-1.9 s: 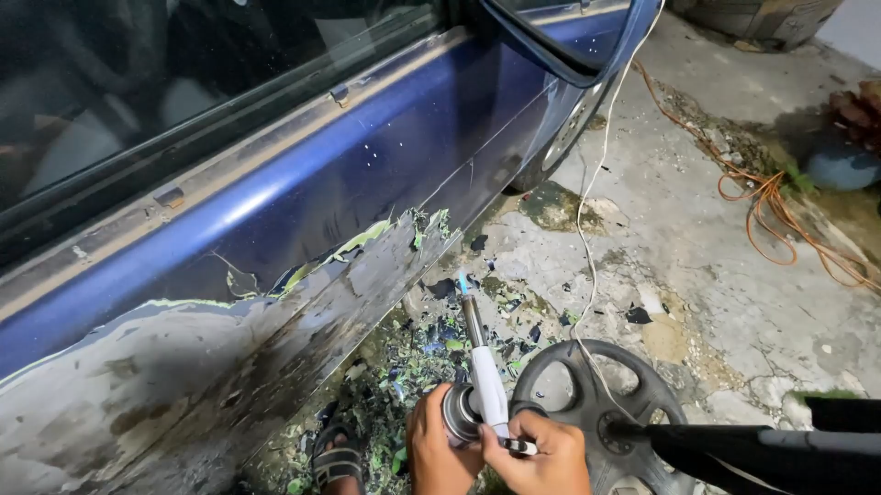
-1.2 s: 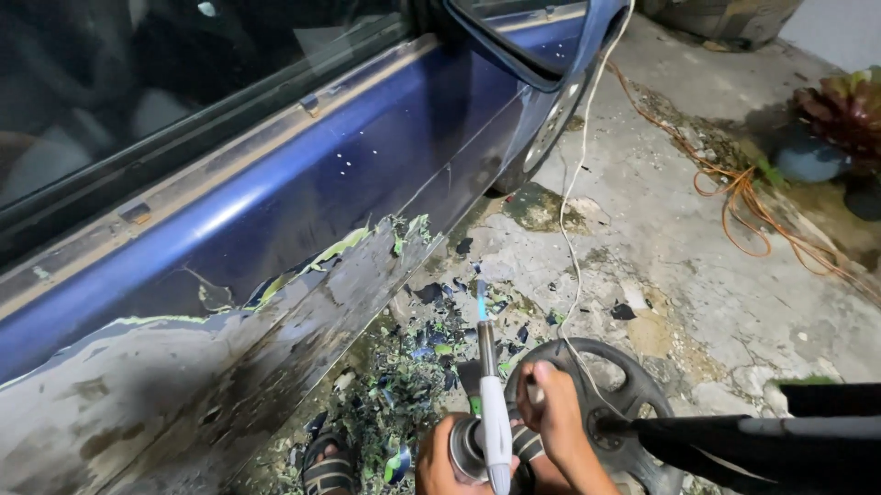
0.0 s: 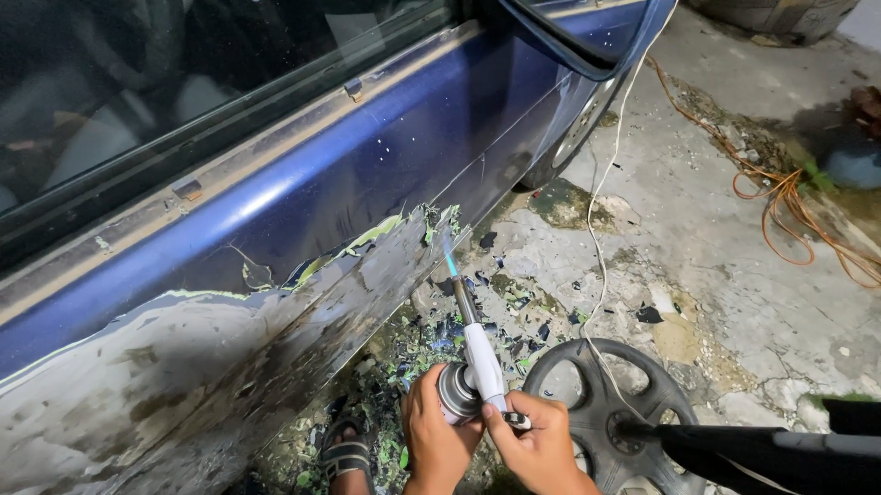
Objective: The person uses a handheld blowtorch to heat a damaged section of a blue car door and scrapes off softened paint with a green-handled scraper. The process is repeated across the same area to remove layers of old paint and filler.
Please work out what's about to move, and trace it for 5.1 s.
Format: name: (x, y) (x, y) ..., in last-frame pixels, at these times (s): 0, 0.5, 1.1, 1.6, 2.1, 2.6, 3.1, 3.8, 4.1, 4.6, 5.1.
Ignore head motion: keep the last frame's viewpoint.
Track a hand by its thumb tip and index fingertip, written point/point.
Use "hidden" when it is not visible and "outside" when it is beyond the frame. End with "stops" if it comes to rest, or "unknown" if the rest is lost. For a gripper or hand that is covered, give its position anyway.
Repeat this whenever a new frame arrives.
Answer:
white blowtorch with gas canister: (474, 371) (471, 371) (461, 361) (461, 357) (463, 356) (464, 356) (456, 354) (464, 360) (476, 356) (481, 355) (486, 359)
small lighter: (516, 419) (515, 416) (501, 410) (501, 408) (503, 407) (504, 407) (507, 395) (524, 416) (523, 403) (523, 404) (527, 415)
left hand: (482, 409)/(440, 367) (477, 411)/(438, 366) (471, 398)/(431, 355) (471, 393)/(430, 352) (471, 393)/(432, 351) (475, 393)/(435, 352) (470, 396)/(426, 349) (458, 395)/(424, 353) (477, 384)/(440, 351) (478, 392)/(441, 351) (479, 399)/(450, 356)
right hand: (487, 408)/(489, 427) (486, 405)/(489, 426) (472, 395)/(483, 422) (473, 394)/(483, 418) (474, 393)/(484, 418) (476, 392)/(481, 414) (518, 395)/(504, 402) (498, 410)/(489, 439) (499, 391)/(488, 419) (491, 397)/(491, 408) (501, 397)/(513, 428)

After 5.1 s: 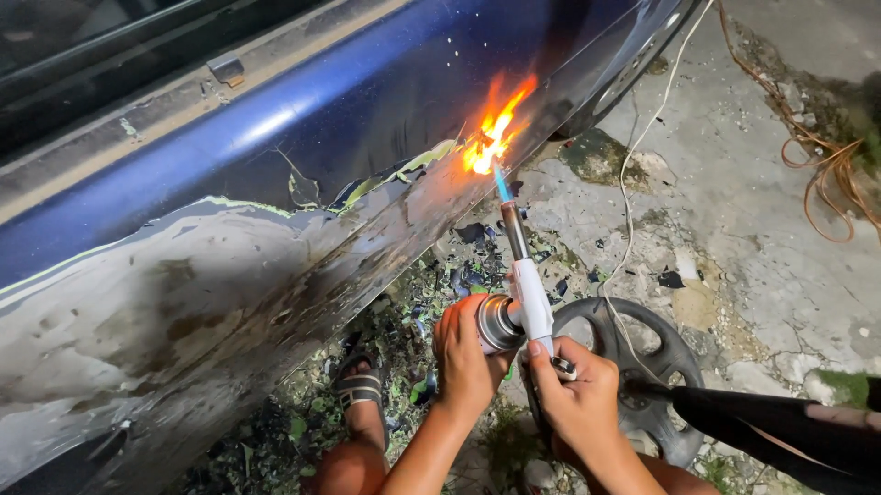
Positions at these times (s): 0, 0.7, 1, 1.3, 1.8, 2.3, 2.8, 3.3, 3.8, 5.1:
right hand: (536, 346)/(546, 377) (537, 346)/(535, 369) (536, 344)/(536, 373) (528, 348)/(536, 368) (526, 349)/(531, 362) (531, 346)/(529, 366) (530, 349)/(526, 361) stops

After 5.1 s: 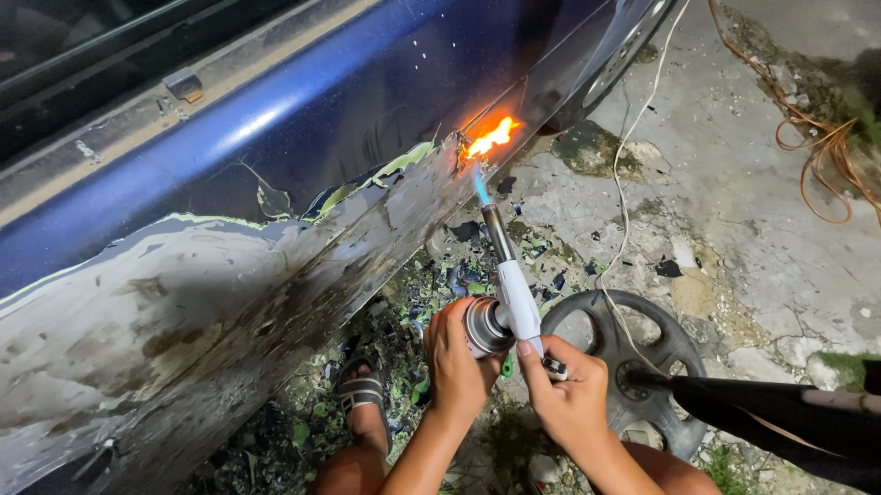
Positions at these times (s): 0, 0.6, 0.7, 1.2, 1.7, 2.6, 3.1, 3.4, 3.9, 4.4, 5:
white blowtorch with gas canister: (508, 308) (508, 309) (509, 309) (507, 308) (506, 309) (505, 308) (504, 308) (504, 308) (487, 312) (466, 320) (500, 322)
green-handled scraper: (508, 362) (508, 362) (508, 362) (508, 362) (508, 362) (508, 362) (508, 362) (508, 362) (508, 362) (508, 362) (514, 337)
left hand: (497, 350)/(469, 302) (499, 350)/(468, 303) (500, 347)/(469, 303) (496, 353)/(467, 303) (496, 349)/(468, 304) (496, 348)/(467, 303) (491, 352)/(466, 302) (491, 355)/(466, 303) (501, 353)/(459, 302) (480, 350)/(444, 307) (511, 345)/(473, 299)
right hand: (524, 347)/(519, 357) (522, 347)/(516, 350) (525, 348)/(514, 345) (517, 350)/(522, 361) (527, 349)/(516, 353) (517, 349)/(519, 360) (524, 348)/(518, 356) (517, 350)/(518, 363) (564, 320)/(543, 333) (476, 426)/(489, 427) (482, 369)/(488, 366)

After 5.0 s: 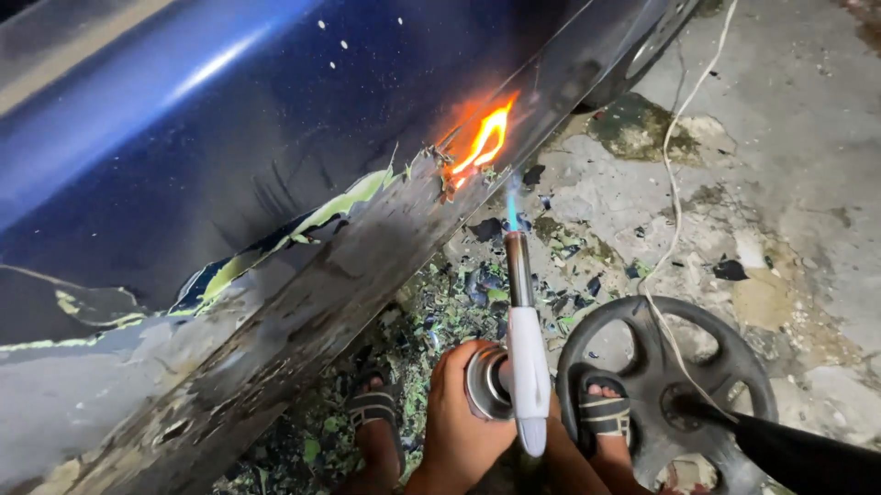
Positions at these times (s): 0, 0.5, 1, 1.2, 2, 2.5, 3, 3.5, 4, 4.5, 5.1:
white blowtorch with gas canister: (515, 371) (461, 351) (408, 342) (404, 360) (399, 360) (401, 359) (405, 356) (406, 357) (405, 358) (399, 359) (397, 370)
green-handled scraper: (525, 420) (532, 394) hidden hidden hidden hidden hidden hidden hidden hidden hidden
left hand: (528, 401)/(481, 341) (486, 397)/(431, 347) (445, 399)/(388, 330) (439, 417)/(389, 347) (433, 418)/(380, 347) (439, 418)/(382, 346) (443, 416)/(385, 347) (447, 416)/(385, 346) (447, 417)/(386, 347) (445, 420)/(381, 349) (438, 434)/(374, 356)
right hand: (505, 386)/(513, 382) (556, 338)/(546, 358) (523, 330)/(520, 306) (491, 345)/(492, 316) (447, 333)/(457, 306) (446, 335)/(460, 302) (450, 332)/(462, 303) (463, 319)/(475, 290) (454, 316)/(468, 288) (455, 336)/(464, 306) (469, 326)/(468, 307)

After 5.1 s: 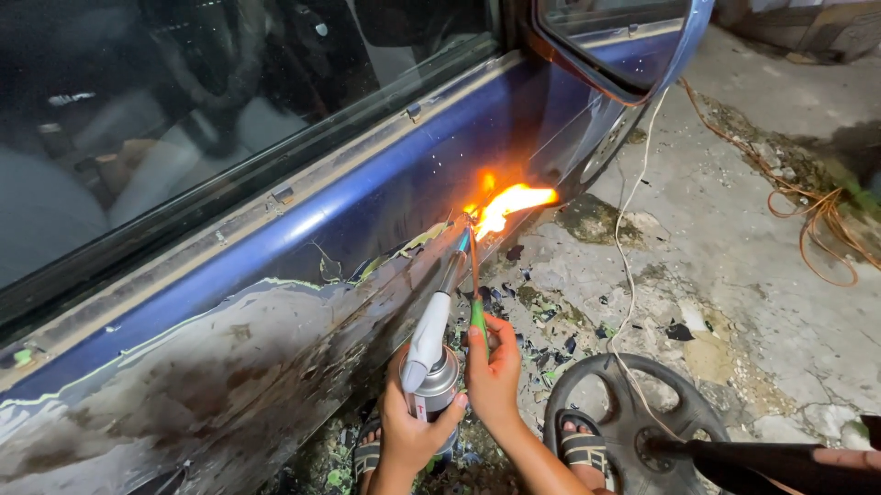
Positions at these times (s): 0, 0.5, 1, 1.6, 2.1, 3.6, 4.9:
white blowtorch with gas canister: (429, 352) (426, 351) (427, 349) (436, 346) (429, 349) (427, 351) (446, 340)
green-handled scraper: (476, 294) (472, 293) (474, 274) (518, 294) (476, 298) (474, 274) (542, 244)
left hand: (459, 397)/(413, 344) (456, 395)/(412, 343) (458, 396)/(414, 344) (465, 391)/(424, 337) (461, 394)/(418, 341) (460, 397)/(414, 348) (478, 381)/(436, 332)
right hand: (476, 330)/(475, 319) (468, 322)/(469, 316) (473, 300)/(471, 307) (526, 321)/(518, 327) (478, 331)/(478, 319) (475, 297)/(474, 294) (564, 254)/(550, 251)

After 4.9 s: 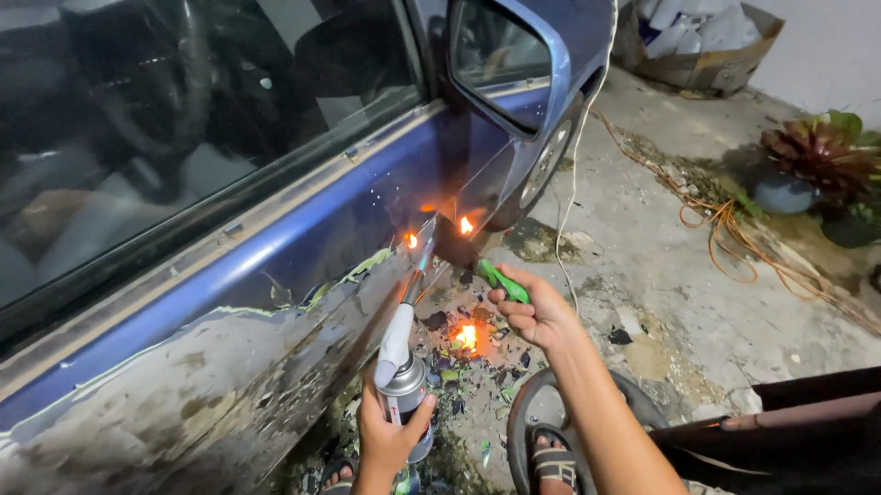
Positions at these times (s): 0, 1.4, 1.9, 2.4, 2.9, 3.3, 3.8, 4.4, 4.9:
white blowtorch with gas canister: (398, 360) (368, 377) stops
green-handled scraper: (479, 264) (408, 333) (406, 326) (432, 298) (411, 333) (407, 337) (408, 335) (414, 328) (417, 323)
left hand: (430, 396)/(388, 354) (403, 418)/(358, 376) stops
right hand: (499, 271)/(487, 269) (410, 359)/(409, 357) (408, 355)/(407, 356) (437, 319)/(434, 322) (415, 362)/(412, 361) (409, 368)/(406, 367) (408, 358)/(404, 366) (418, 355)/(414, 350) (425, 350)/(420, 347)

